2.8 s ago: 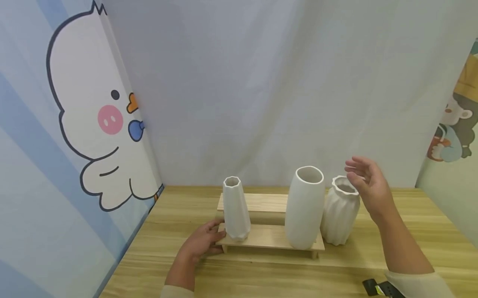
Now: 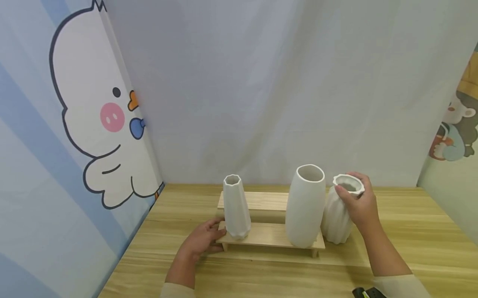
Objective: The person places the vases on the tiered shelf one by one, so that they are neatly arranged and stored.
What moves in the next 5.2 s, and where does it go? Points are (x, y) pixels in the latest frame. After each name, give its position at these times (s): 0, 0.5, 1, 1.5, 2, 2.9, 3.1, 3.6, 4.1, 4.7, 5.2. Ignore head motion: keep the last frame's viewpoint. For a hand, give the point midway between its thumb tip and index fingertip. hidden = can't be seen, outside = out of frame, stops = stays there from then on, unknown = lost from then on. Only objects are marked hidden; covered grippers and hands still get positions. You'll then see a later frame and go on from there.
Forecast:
white ribbed vase with wide scalloped rim: (341, 209) (341, 209) (341, 210) (341, 209) (348, 207) (354, 200) (355, 197) (359, 193) (360, 188) (359, 179) (359, 171)
right hand: (334, 178) (334, 178) (334, 179) (335, 178) (342, 174) (349, 165) (350, 163) (353, 157) (355, 150) (353, 141) (353, 133)

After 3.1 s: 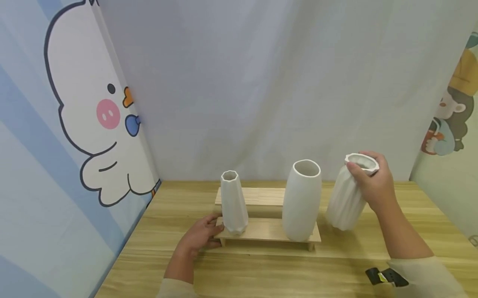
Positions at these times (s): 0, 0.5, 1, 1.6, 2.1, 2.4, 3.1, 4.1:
white ribbed vase with wide scalloped rim: (350, 192) (354, 188) (355, 182) (354, 174) (354, 166) (352, 163) (346, 155) (330, 147)
right hand: (346, 158) (348, 153) (350, 146) (349, 137) (348, 129) (346, 126) (338, 117) (321, 112)

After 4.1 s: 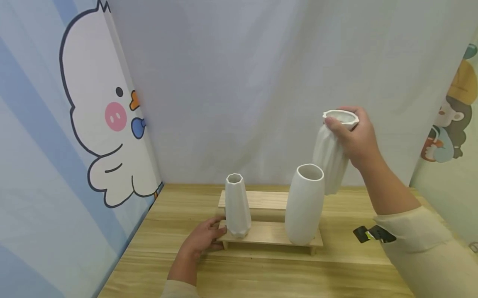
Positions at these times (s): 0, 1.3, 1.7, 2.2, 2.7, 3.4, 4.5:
white ribbed vase with wide scalloped rim: (332, 151) (310, 151) (307, 153) (304, 156) (303, 159) (301, 161) (300, 162)
right hand: (324, 117) (303, 121) (299, 125) (298, 129) (296, 133) (294, 138) (293, 139)

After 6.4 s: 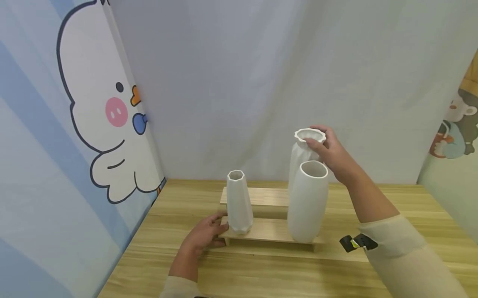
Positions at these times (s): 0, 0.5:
right hand: (303, 133) (323, 123)

